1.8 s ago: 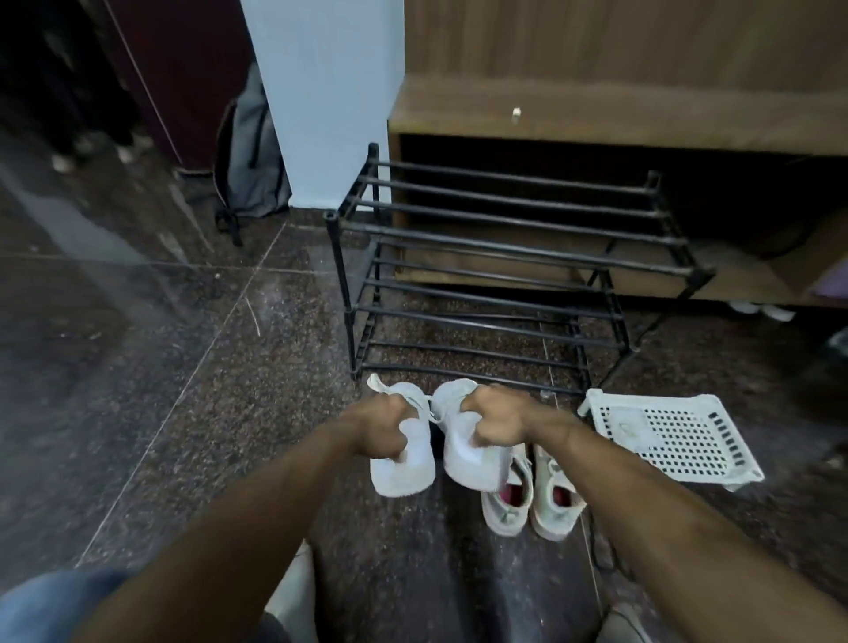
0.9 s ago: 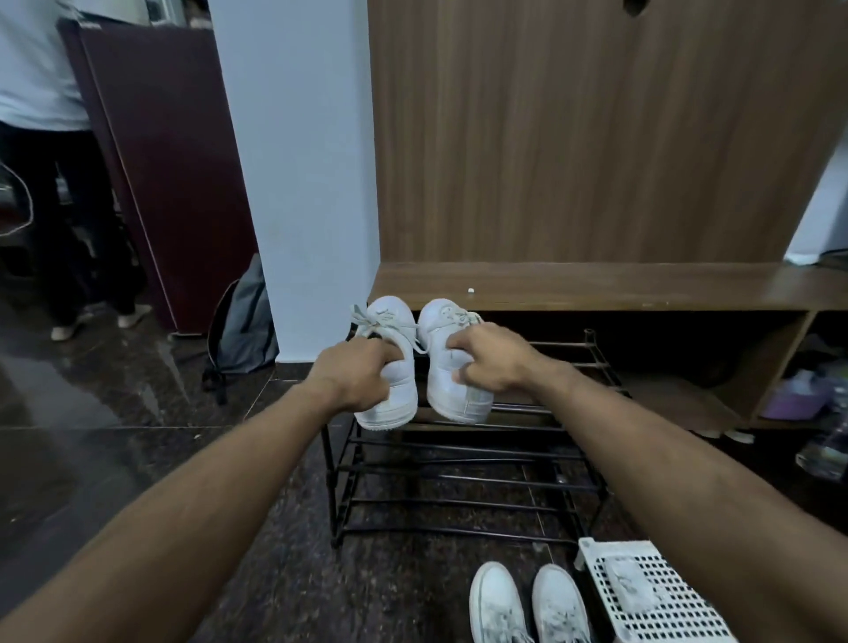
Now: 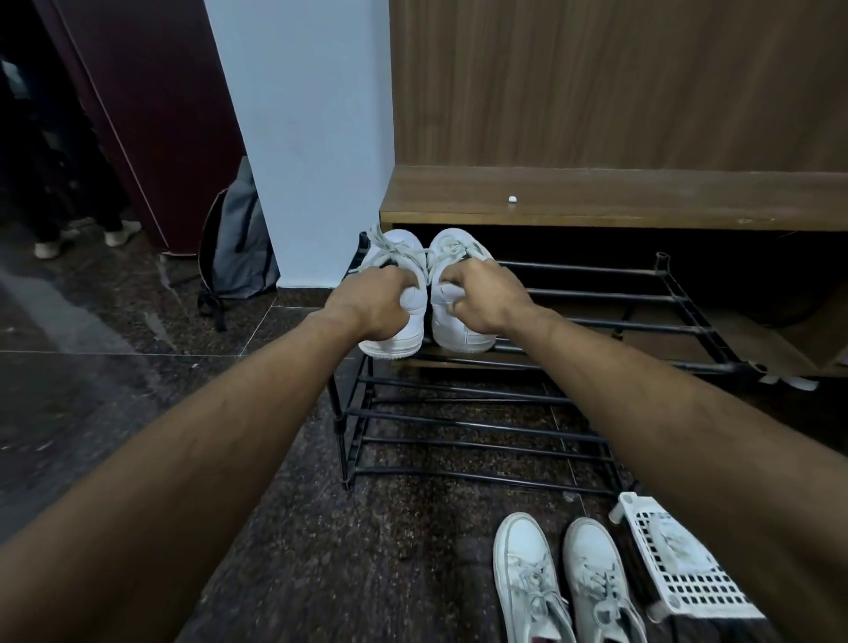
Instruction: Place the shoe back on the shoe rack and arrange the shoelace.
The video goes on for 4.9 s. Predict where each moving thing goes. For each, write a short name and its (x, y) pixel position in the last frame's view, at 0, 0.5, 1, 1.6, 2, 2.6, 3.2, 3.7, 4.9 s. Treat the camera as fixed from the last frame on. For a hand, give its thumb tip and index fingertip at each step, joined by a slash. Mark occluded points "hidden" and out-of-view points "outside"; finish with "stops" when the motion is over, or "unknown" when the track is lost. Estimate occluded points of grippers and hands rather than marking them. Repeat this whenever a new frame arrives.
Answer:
white sneaker with pink heel (left): (531, 581) (531, 581) (537, 596) (548, 613) (635, 495) (596, 275) (574, 295) (566, 301) (566, 301)
white sneaker with pink heel (right): (602, 583) (602, 583) (606, 595) (627, 634) (773, 489) (658, 289) (624, 300) stops
left hand: (387, 303)/(416, 286) (437, 409)/(458, 366) outside (547, 611)/(541, 584) (640, 463)/(630, 467) (602, 284)/(605, 289) (586, 306)/(581, 292) (676, 481)/(676, 437) outside
right hand: (465, 304)/(457, 304) (515, 412)/(508, 377) outside/(609, 642) (616, 632)/(648, 631) (775, 478)/(785, 470) (655, 303)/(686, 299) (620, 314)/(632, 292) (765, 484)/(754, 458) outside

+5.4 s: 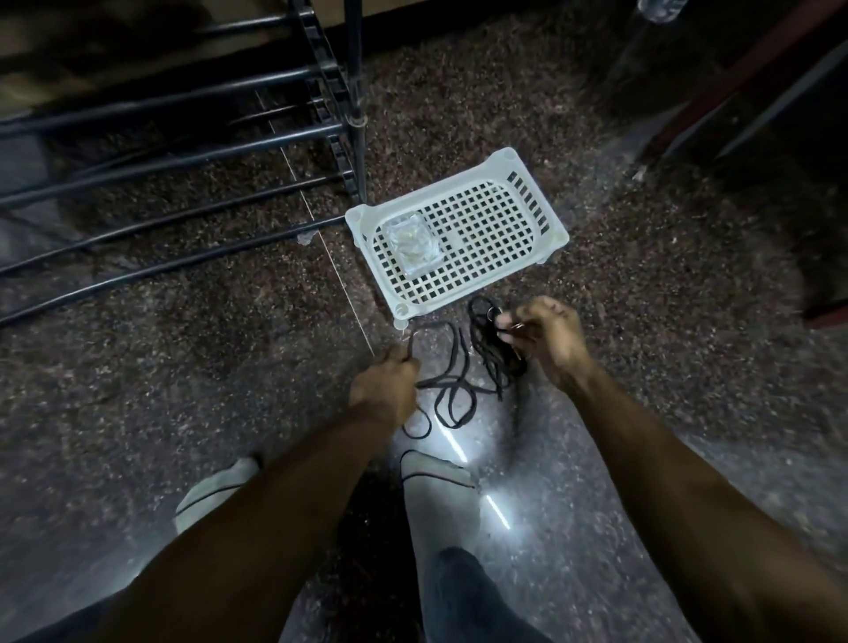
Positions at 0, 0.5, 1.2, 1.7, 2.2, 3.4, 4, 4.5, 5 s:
black-headed key with ring: (498, 320) (501, 320) (495, 196) (489, 200) stops
black shoelace: (444, 382) (444, 382) (444, 382) (444, 382) (444, 382) (436, 392) (341, 403) (250, 351) (232, 287)
left hand: (408, 387)/(413, 373) (414, 342)/(428, 335) (400, 346)/(427, 290) (399, 351)/(426, 291) (402, 352)/(428, 291) (423, 352)/(425, 350) (236, 282)/(230, 303) outside unknown
right hand: (518, 313)/(521, 316) (499, 328)/(511, 324) (494, 206)/(490, 194) (508, 241)/(501, 234) (512, 239)/(502, 224) (418, 336)/(418, 347) (590, 221)/(588, 166) (544, 257)/(525, 262) (137, 380)/(72, 256)

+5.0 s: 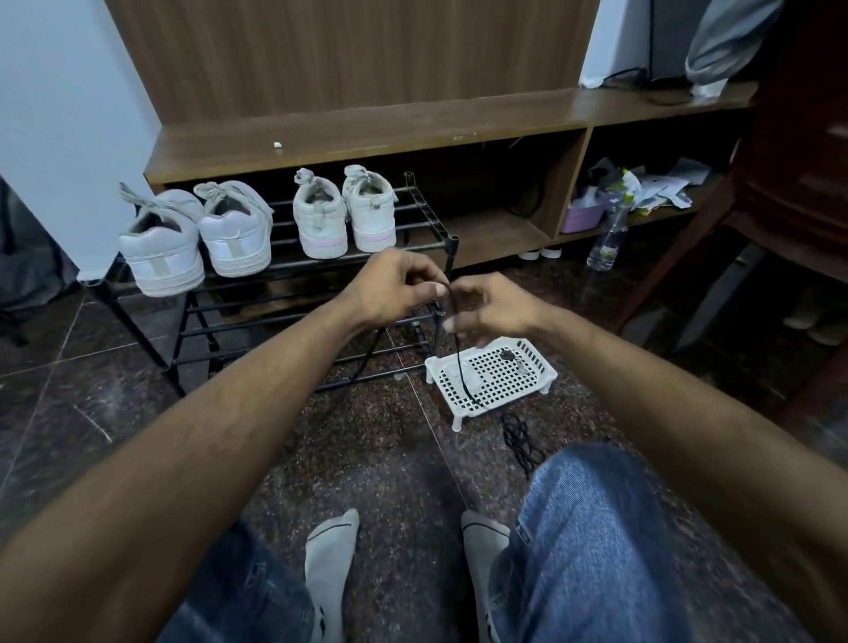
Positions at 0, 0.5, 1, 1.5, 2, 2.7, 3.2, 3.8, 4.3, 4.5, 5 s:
black shoelace: (448, 325) (420, 342) (414, 353) (445, 325) (421, 310) (429, 286) (437, 300) (438, 296) (447, 283) (467, 277) (505, 330)
left hand: (440, 289)/(445, 289) (425, 310)/(426, 316) (437, 288)/(434, 290) (431, 235)/(432, 229) (437, 197)/(440, 190) (445, 311)/(443, 331) (411, 290)/(414, 270) (420, 228)/(420, 200) (422, 322)/(430, 290) (454, 337)/(479, 315) (445, 387)/(448, 387)
right hand: (445, 327)/(441, 311) (446, 312)/(442, 297) (427, 301)/(429, 303) (446, 281)/(454, 285) (424, 249)/(427, 249) (473, 166)/(473, 154) (584, 309)/(580, 308) (419, 299)/(422, 297) (463, 251)/(464, 247) (472, 241)/(469, 239) (511, 315)/(505, 316)

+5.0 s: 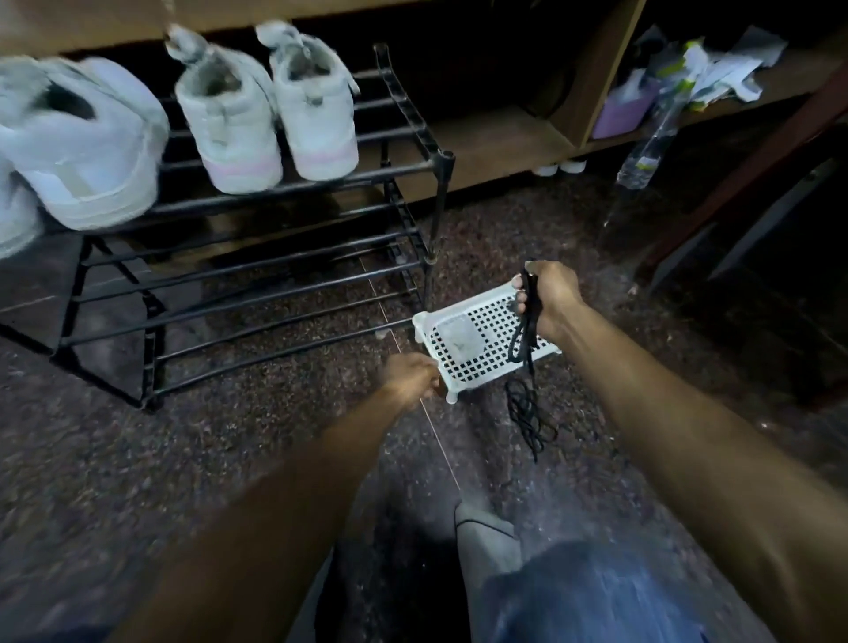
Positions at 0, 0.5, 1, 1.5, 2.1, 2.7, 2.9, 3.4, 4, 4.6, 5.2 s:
black shoelace: (526, 318) (501, 324) (475, 318) (479, 339) stops
black shoelace: (529, 415) (529, 415) (529, 415) (525, 399) (465, 407) (429, 384) (421, 376) (338, 382) (243, 318) (202, 320) (258, 330)
left hand: (435, 372)/(439, 370) (450, 370)/(448, 364) (447, 378)/(450, 365) (448, 377)/(442, 376) (457, 411)/(459, 410) (374, 370)/(373, 381) (382, 352)/(374, 362) (326, 305)/(337, 300) (156, 270)/(163, 252) (162, 235)/(168, 215) (261, 392)/(261, 399)
right hand: (529, 271)/(520, 273) (491, 311)/(496, 302) (485, 339)/(479, 327) (520, 401)/(537, 401) (470, 396)/(470, 399) (475, 370)/(479, 360) (481, 377)/(474, 366) (443, 355)/(430, 322) (323, 273)/(322, 264) (193, 214)/(188, 211) (360, 140)/(354, 130)

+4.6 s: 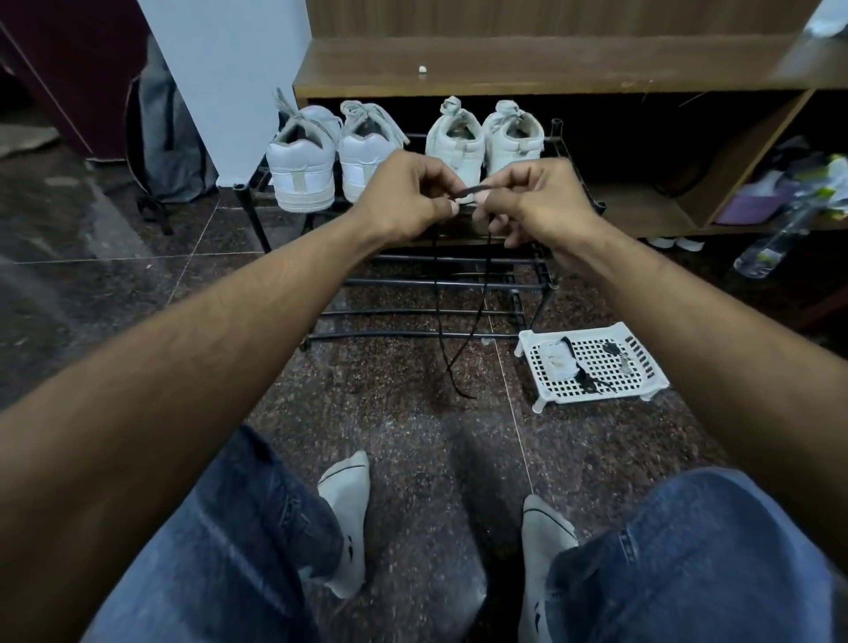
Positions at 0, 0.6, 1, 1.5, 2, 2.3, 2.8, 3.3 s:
black shoelace: (464, 259) (472, 280) (434, 315) (464, 291) (480, 299) (511, 306) (605, 354) (594, 341)
left hand: (453, 209)/(460, 199) (448, 326)/(447, 330) (460, 297)/(463, 283) (418, 246)/(417, 234) (467, 323)/(475, 311) (485, 349)/(495, 350) (526, 372)/(526, 377) (538, 376)/(539, 378)
right hand: (478, 201)/(481, 199) (572, 180)/(572, 174) (511, 309)/(509, 277) (461, 302)/(456, 315) (507, 265)/(490, 267) (506, 289)/(497, 283) (601, 369)/(593, 361) (593, 359)/(591, 345)

